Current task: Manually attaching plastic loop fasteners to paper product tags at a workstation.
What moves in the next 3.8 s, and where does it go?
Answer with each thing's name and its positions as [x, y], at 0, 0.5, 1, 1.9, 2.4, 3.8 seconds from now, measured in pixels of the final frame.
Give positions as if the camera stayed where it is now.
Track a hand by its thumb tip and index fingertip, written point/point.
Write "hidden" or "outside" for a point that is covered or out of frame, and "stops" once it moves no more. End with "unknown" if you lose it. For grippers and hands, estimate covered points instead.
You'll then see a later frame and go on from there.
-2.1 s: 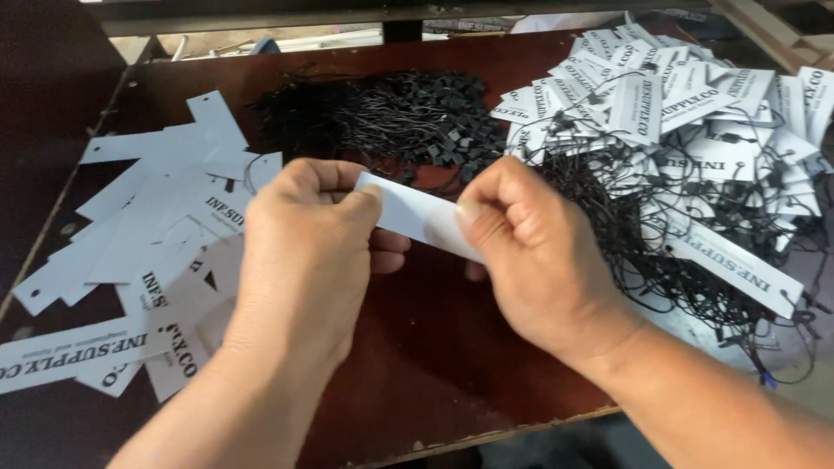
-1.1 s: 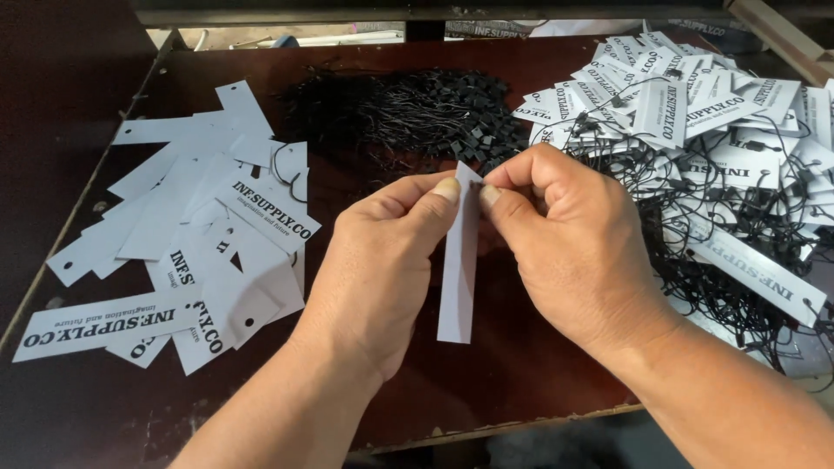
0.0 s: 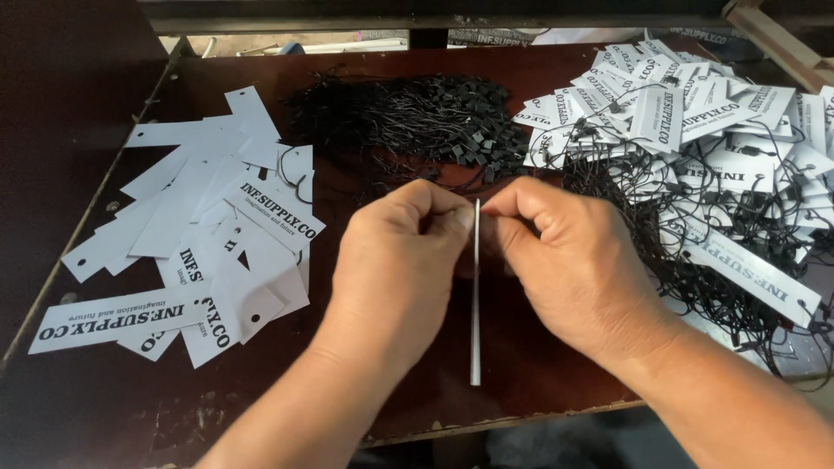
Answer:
white INF.SUPPLY.CO paper tag: [476, 292] [522, 298] [564, 205] [719, 118] [713, 153] [713, 153]
white INF.SUPPLY.CO paper tag: [275, 212] [275, 212] [275, 212] [275, 212] [270, 222] [282, 124]
black loop fastener: [480, 212] [473, 220] [470, 198] [658, 133] hidden [646, 155]
left hand: [466, 213]/[473, 230] [462, 215]/[458, 236] [424, 202]/[438, 215] [268, 196]/[227, 178] [219, 216]/[265, 198] [232, 129]/[246, 119]
right hand: [493, 222]/[482, 242] [489, 242]/[479, 257] [520, 204]/[491, 193] [767, 43]/[779, 98] [564, 184]/[563, 160] [464, 208]/[454, 188]

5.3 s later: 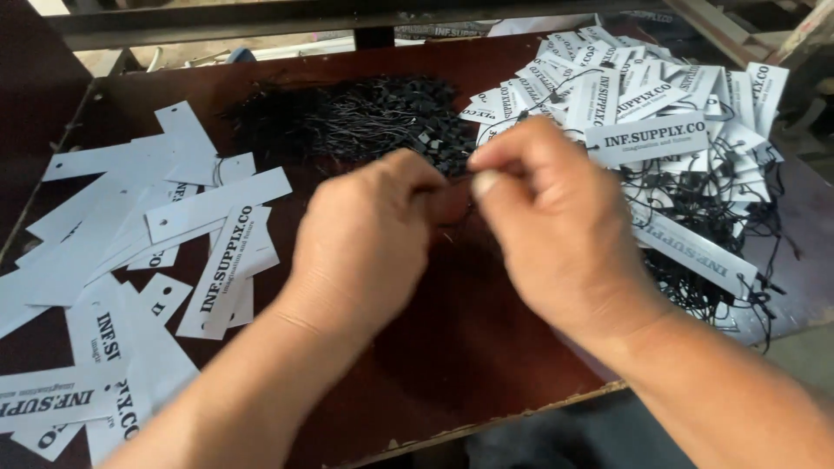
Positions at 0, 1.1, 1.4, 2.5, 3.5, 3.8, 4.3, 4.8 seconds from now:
white INF.SUPPLY.CO paper tag: [224, 271] [224, 271] [224, 271] [240, 229] [346, 296] [357, 197] [379, 272] [423, 289]
black loop fastener: [459, 181] [550, 200] [529, 211] [449, 252] [401, 246] [408, 232] [419, 209] [433, 215]
left hand: [419, 212]/[437, 194] [304, 213]/[337, 208] [382, 211]/[369, 248] [277, 235]/[223, 257] [376, 218]/[373, 252] [345, 205]/[369, 202] [370, 219]/[410, 194] [418, 248]/[446, 217]
right hand: [490, 183]/[480, 178] [567, 198]/[542, 193] [455, 222]/[428, 198] [452, 203]/[449, 219] [398, 255]/[384, 255] [415, 227]/[408, 247] [419, 207]/[419, 221] [441, 218]/[442, 232]

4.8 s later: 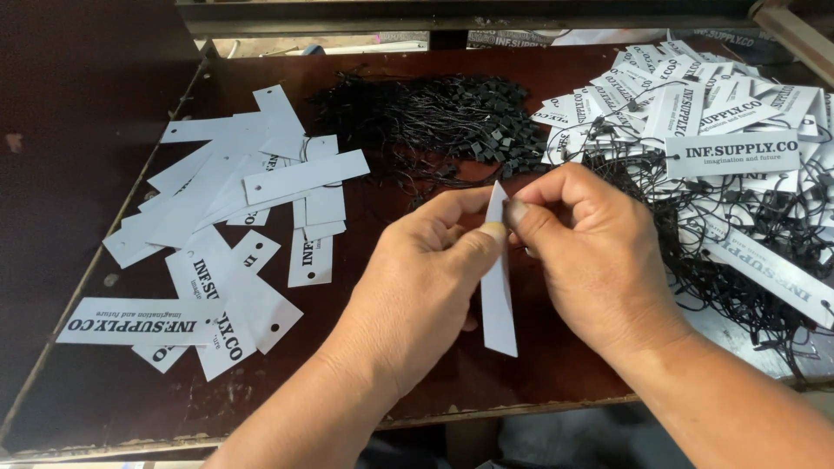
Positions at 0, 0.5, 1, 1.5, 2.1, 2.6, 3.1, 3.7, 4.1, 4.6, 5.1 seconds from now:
white INF.SUPPLY.CO paper tag: [496, 271] [512, 286] [525, 245] [586, 149] [625, 109] [741, 40] [687, 100] stops
black loop fastener: [507, 206] [503, 212] [462, 205] [514, 223] [544, 194] hidden hidden hidden hidden hidden hidden
black loop fastener: hidden hidden hidden hidden hidden hidden hidden hidden [476, 187] [598, 192] [481, 218]
left hand: [500, 230]/[523, 207] [484, 212]/[497, 233] [446, 197]/[460, 221] [347, 185]/[373, 177] [339, 217]/[357, 216] [353, 208]/[373, 217] [349, 213]/[361, 229] [368, 236]/[368, 246] [446, 206]/[466, 168] [369, 168]/[387, 173] [464, 201]/[465, 135]
right hand: [514, 209]/[514, 222] [512, 217]/[500, 228] [470, 263]/[457, 220] [551, 180]/[548, 203] [589, 150]/[605, 166] [722, 72]/[770, 32] [494, 211]/[479, 200] [497, 194]/[505, 207] [511, 180]/[508, 175] [621, 186]/[605, 171] [464, 246]/[461, 244]

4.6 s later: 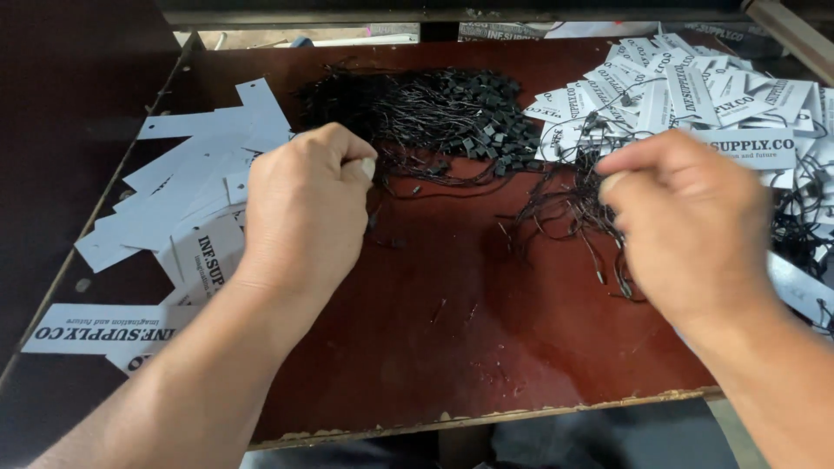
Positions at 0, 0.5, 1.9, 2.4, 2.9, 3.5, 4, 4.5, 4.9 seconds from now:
white INF.SUPPLY.CO paper tag: [238, 186] [238, 186] [286, 150] [447, 238] [452, 243] [460, 282] [465, 302] [437, 279] [435, 293]
black loop fastener: [593, 189] [473, 217] [463, 221] [471, 210] [488, 195] [476, 206] hidden hidden hidden
left hand: [355, 165]/[375, 170] [455, 200]/[456, 129] [237, 159]/[240, 169] [396, 199]/[397, 187] [439, 164]/[435, 156] [459, 208]/[479, 232] [437, 204]/[436, 229] [408, 192]/[406, 227] [409, 185]/[404, 226]
right hand: [617, 182]/[601, 167] [455, 246]/[452, 245] [470, 226]/[470, 244] [477, 212]/[484, 231] [491, 196]/[488, 215] [480, 215]/[476, 233] [491, 239]/[470, 244] [422, 301]/[433, 267] [415, 293]/[422, 245]

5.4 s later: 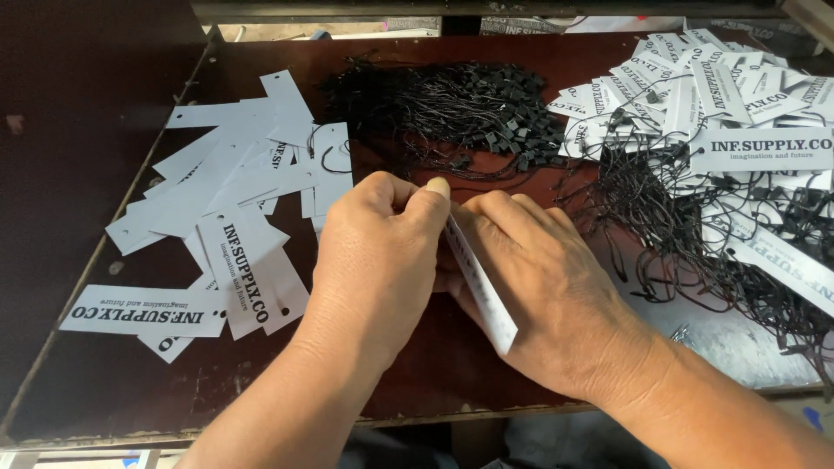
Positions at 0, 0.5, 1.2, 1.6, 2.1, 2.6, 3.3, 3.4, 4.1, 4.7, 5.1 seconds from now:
white INF.SUPPLY.CO paper tag: [478, 276] [447, 297] [403, 222] [410, 249] [399, 248] [394, 241] [373, 237] [377, 240] [402, 256] [408, 259] [412, 260]
black loop fastener: hidden [461, 234] hidden hidden hidden [550, 254] [540, 277] [544, 265] [513, 221] [553, 213] [543, 200]
left hand: [435, 183]/[435, 223] [446, 210]/[459, 238] [370, 139]/[375, 138] [396, 174]/[412, 179] [384, 174]/[398, 178] [367, 171]/[387, 167] [341, 163]/[364, 171] [347, 164]/[369, 174] [392, 179]/[409, 181] [404, 187]/[421, 189] [418, 188]/[430, 199]
right hand: [448, 272]/[443, 230] [473, 236]/[480, 250] [487, 235]/[480, 205] [491, 228]/[481, 221] [442, 276]/[438, 243] [549, 208]/[531, 194] [554, 261]/[540, 232] [540, 287]/[529, 249] [533, 210]/[519, 204] [580, 189]/[576, 201] [569, 175]/[544, 171]

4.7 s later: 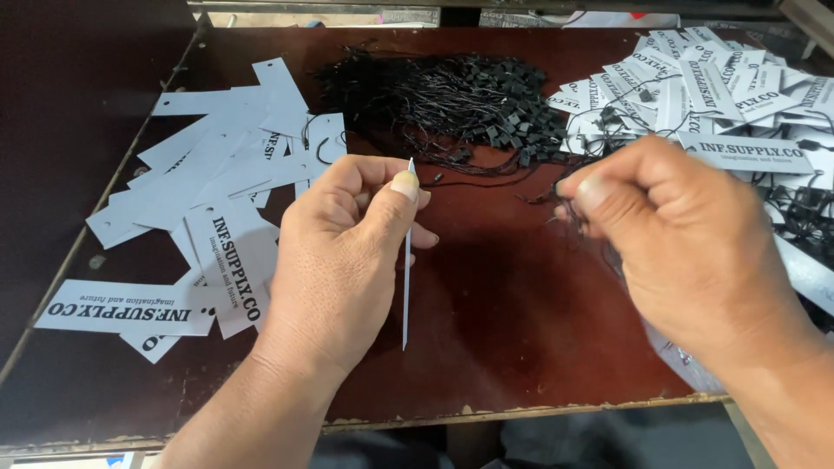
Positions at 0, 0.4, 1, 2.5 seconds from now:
white INF.SUPPLY.CO paper tag: [408, 255] [412, 255] [498, 272] [600, 285]
black loop fastener: [558, 208] [548, 195] [527, 200] [550, 193]
left hand: [404, 179]/[422, 182] [419, 180]/[431, 192] [497, 182]/[522, 189] [535, 196]/[533, 207]
right hand: [585, 184]/[581, 197] [575, 170]/[549, 165] [530, 209]/[524, 205] [548, 200]/[533, 207]

